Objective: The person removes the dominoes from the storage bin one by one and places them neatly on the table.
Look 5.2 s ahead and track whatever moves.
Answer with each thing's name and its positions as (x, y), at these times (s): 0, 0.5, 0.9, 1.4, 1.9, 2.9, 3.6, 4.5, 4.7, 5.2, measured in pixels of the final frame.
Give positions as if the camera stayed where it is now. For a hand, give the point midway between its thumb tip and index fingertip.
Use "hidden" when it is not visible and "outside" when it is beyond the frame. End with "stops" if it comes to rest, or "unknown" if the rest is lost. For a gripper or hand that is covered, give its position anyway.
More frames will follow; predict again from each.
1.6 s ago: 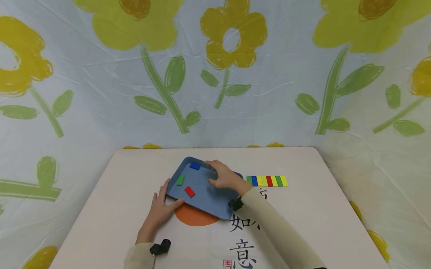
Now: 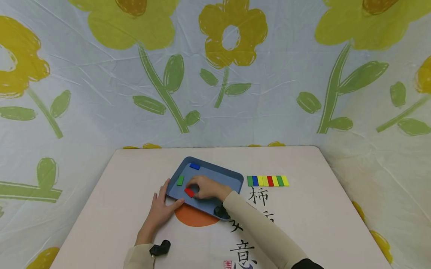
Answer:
red domino: (189, 192) (191, 192) (202, 185) (230, 178) (261, 175) (288, 180) stops
right hand: (189, 193) (189, 193) (202, 187) (230, 180) (262, 178) (289, 182) (290, 183) (290, 183) (290, 183) (281, 172)

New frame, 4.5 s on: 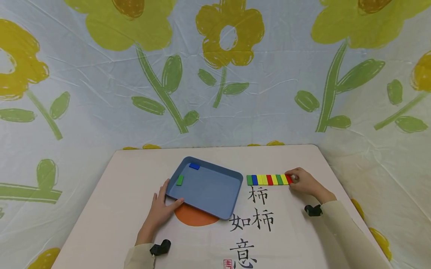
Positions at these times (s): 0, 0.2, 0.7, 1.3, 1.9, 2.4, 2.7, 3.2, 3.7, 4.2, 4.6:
blue domino: (194, 166) (194, 166) (194, 166) (194, 166) (194, 166) (194, 166) (193, 165) (193, 172) (194, 177) stops
right hand: (289, 182) (289, 181) (280, 171) (240, 164) (206, 171) (196, 175) stops

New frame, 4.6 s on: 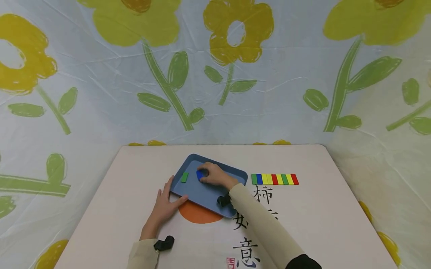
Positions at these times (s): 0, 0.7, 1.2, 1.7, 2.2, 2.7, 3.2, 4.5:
blue domino: (200, 175) (212, 170) (231, 163) (250, 165) (270, 169) (290, 175) (301, 178) (300, 179)
right hand: (198, 175) (212, 171) (230, 165) (250, 167) (271, 171) (289, 178) (300, 181) (300, 181)

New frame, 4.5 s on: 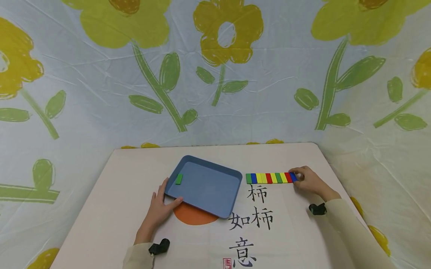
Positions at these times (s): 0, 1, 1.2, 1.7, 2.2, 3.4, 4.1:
right hand: (293, 180) (291, 168) (277, 162) (235, 156) (202, 161) (182, 178) (178, 180)

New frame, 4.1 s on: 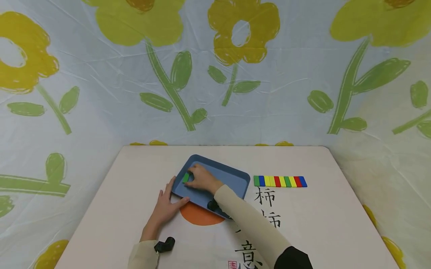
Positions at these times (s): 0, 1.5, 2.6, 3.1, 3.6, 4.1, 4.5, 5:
green domino: (186, 177) (217, 169) (261, 170) (288, 175) (308, 178) stops
right hand: (186, 179) (218, 171) (264, 172) (291, 177) (312, 180) (312, 185) stops

